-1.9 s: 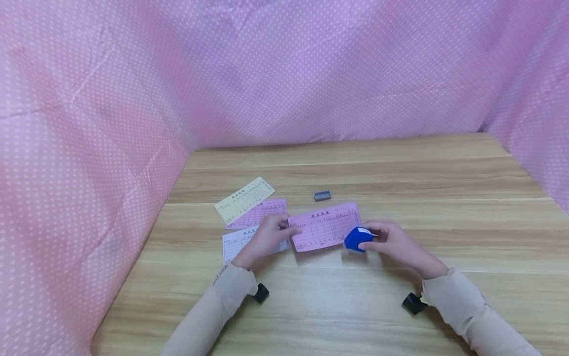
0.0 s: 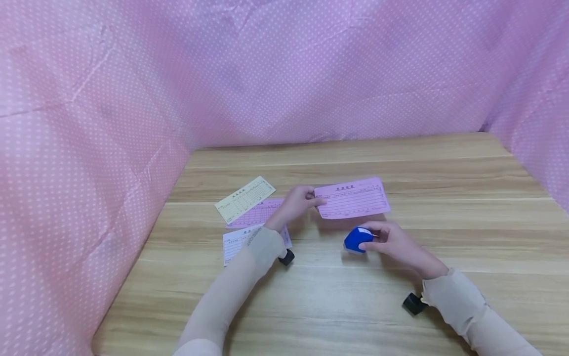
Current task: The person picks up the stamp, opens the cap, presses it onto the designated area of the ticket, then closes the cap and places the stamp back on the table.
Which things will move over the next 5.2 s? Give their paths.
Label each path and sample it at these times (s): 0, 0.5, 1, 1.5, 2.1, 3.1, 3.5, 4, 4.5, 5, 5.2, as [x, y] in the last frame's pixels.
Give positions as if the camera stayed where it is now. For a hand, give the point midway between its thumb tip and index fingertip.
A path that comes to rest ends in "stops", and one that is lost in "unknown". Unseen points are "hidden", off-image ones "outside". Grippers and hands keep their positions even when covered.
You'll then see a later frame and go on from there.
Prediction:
pink paper ticket: [352, 199] [359, 202] [360, 204] [362, 209] [362, 212] stops
left hand: [322, 204] [330, 205] [333, 206] [336, 210] [333, 215] [328, 212] [327, 213] [328, 210] [319, 208] [289, 209] [275, 213]

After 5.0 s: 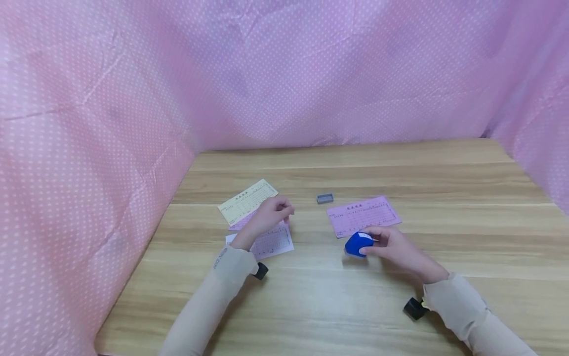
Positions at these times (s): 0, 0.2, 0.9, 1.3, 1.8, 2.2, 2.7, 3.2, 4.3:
white paper ticket: [267, 243] [267, 243] [267, 243] [267, 243] [267, 243] [267, 243] [255, 249] stops
left hand: [292, 211] [277, 215] [250, 223] [242, 231] [236, 239] [232, 241] [230, 244] stops

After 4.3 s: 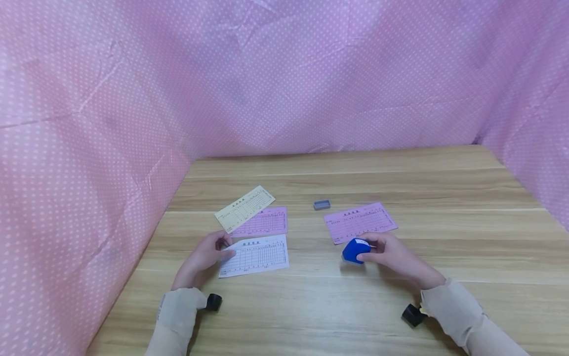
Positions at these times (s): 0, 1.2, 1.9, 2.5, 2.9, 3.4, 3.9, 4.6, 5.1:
white paper ticket: [254, 255] [254, 248] [254, 243] [255, 239] [263, 237] [282, 235] [300, 236] [313, 246] [319, 252]
left hand: [229, 252] [230, 248] [227, 242] [228, 239] [235, 236] [254, 233] [271, 232] [286, 240] [293, 244]

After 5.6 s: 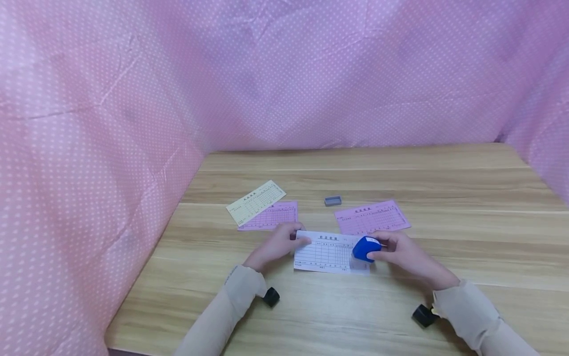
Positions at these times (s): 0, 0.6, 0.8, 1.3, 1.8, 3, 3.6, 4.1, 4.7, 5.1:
left hand: [308, 244] [305, 243] [304, 243] [305, 243] [305, 235] [320, 257] [319, 255] [314, 258] stops
right hand: [364, 249] [364, 249] [364, 249] [363, 250] [364, 250] [358, 252] [355, 255] stops

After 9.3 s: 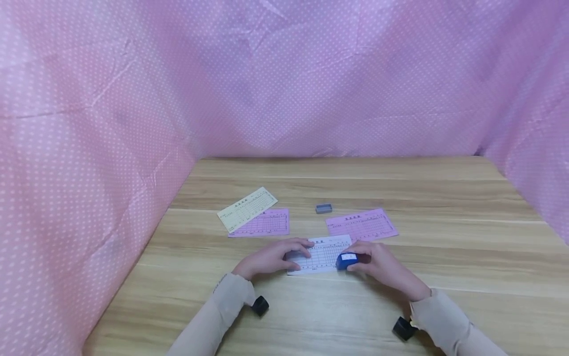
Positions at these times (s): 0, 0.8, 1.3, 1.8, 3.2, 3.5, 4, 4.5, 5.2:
blue stamp: [348, 261] [348, 262] [348, 260] [347, 261] [357, 244] [356, 245] [353, 252] [351, 260] [350, 265]
white paper ticket: [320, 255] [320, 255] [320, 255] [320, 255] [320, 256] [321, 255] [318, 253] [317, 243] [329, 229]
left hand: [304, 266] [304, 267] [299, 249] [296, 248] [293, 251] [292, 251] [291, 246] [287, 239] [301, 222]
right hand: [345, 264] [345, 264] [345, 266] [344, 266] [355, 245] [355, 245] [352, 251] [349, 259] [348, 266]

